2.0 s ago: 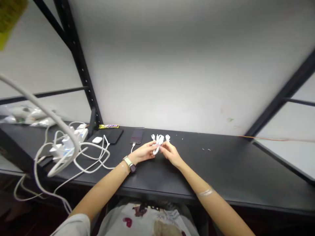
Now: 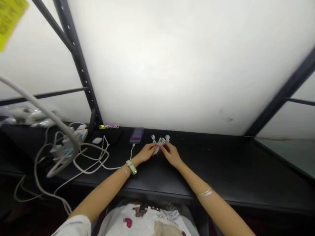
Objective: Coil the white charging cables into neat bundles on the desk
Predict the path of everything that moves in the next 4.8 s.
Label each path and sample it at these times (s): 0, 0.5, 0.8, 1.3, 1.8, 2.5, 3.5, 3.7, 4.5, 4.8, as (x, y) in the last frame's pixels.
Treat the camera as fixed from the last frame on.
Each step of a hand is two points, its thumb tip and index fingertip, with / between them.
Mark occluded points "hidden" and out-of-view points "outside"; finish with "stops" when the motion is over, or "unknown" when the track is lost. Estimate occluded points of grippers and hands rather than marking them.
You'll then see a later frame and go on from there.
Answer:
white charging cable: (159, 145) (159, 147) (158, 147) (159, 146) (159, 146) (161, 156) (159, 157) (158, 157) (158, 152) (159, 153)
left hand: (160, 147)/(161, 149) (160, 148)/(163, 147) (160, 148)/(162, 147) (158, 147)/(160, 145) (158, 147)/(159, 146) (144, 144)/(144, 143) (155, 155)/(154, 157) (160, 155)/(160, 156) (159, 145)/(161, 154) (162, 152)/(160, 157)
right hand: (160, 146)/(160, 148) (162, 145)/(160, 147) (160, 147)/(161, 146) (159, 149)/(162, 147) (158, 150)/(162, 148) (180, 146)/(181, 147) (164, 154)/(165, 156) (159, 153)/(161, 156) (162, 145)/(163, 146) (162, 146)/(163, 152)

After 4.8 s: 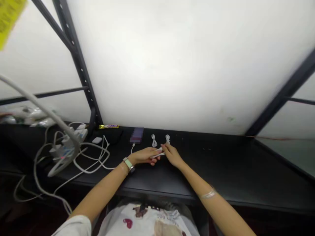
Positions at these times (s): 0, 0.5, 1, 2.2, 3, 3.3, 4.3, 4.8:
white charging cable: (158, 153) (157, 146) (153, 143) (157, 145) (157, 143) (156, 141) (160, 143) (159, 145)
left hand: (162, 152)/(160, 157) (157, 150)/(157, 153) (154, 143)/(157, 145) (157, 145)/(159, 149) (158, 148)/(156, 148) (158, 146)/(159, 146) (158, 144)/(160, 145) (158, 143)/(160, 149)
right hand: (162, 145)/(163, 152) (167, 143)/(168, 145) (163, 149)/(165, 149) (158, 148)/(159, 148) (159, 146)/(161, 151) (161, 146)/(162, 148) (158, 147)/(159, 147) (157, 151)/(156, 148)

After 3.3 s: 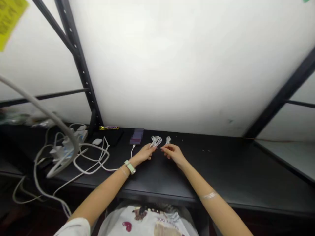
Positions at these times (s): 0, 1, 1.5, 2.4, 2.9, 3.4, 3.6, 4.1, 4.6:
white charging cable: (156, 143) (159, 144) (159, 147) (158, 148) (159, 147) (159, 147) (159, 148) stops
left hand: (158, 148)/(158, 147) (158, 146)/(160, 147) (158, 144)/(160, 150) (157, 144)/(158, 154) (158, 143)/(159, 155) (158, 143)/(162, 153) (159, 145)/(163, 147) (160, 148)/(160, 147) (161, 149)/(159, 146)
right hand: (161, 147)/(162, 149) (157, 148)/(159, 148) (157, 152)/(156, 149) (158, 150)/(157, 150) (159, 149)/(160, 153) (163, 148)/(162, 152) (163, 148)/(161, 152) (163, 151)/(158, 151) (162, 150)/(161, 153)

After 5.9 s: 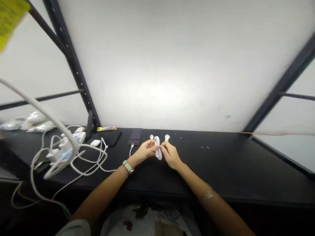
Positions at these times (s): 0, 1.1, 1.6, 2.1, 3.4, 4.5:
white charging cable: (157, 148) (154, 139) (154, 140) (154, 140) (157, 144) (157, 147)
left hand: (158, 146)/(157, 145) (152, 138)/(155, 137) (152, 139)/(155, 137) (153, 139)/(155, 139) (158, 145)/(158, 141) (155, 147)/(157, 142)

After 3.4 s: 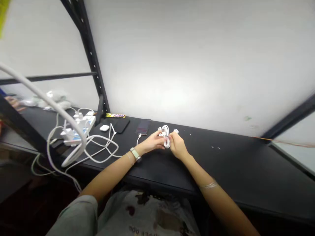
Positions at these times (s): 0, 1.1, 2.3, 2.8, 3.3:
left hand: (168, 139)/(168, 135) (163, 139)/(167, 136) (163, 139)/(163, 140) (168, 140)/(166, 139) (168, 139)/(164, 137)

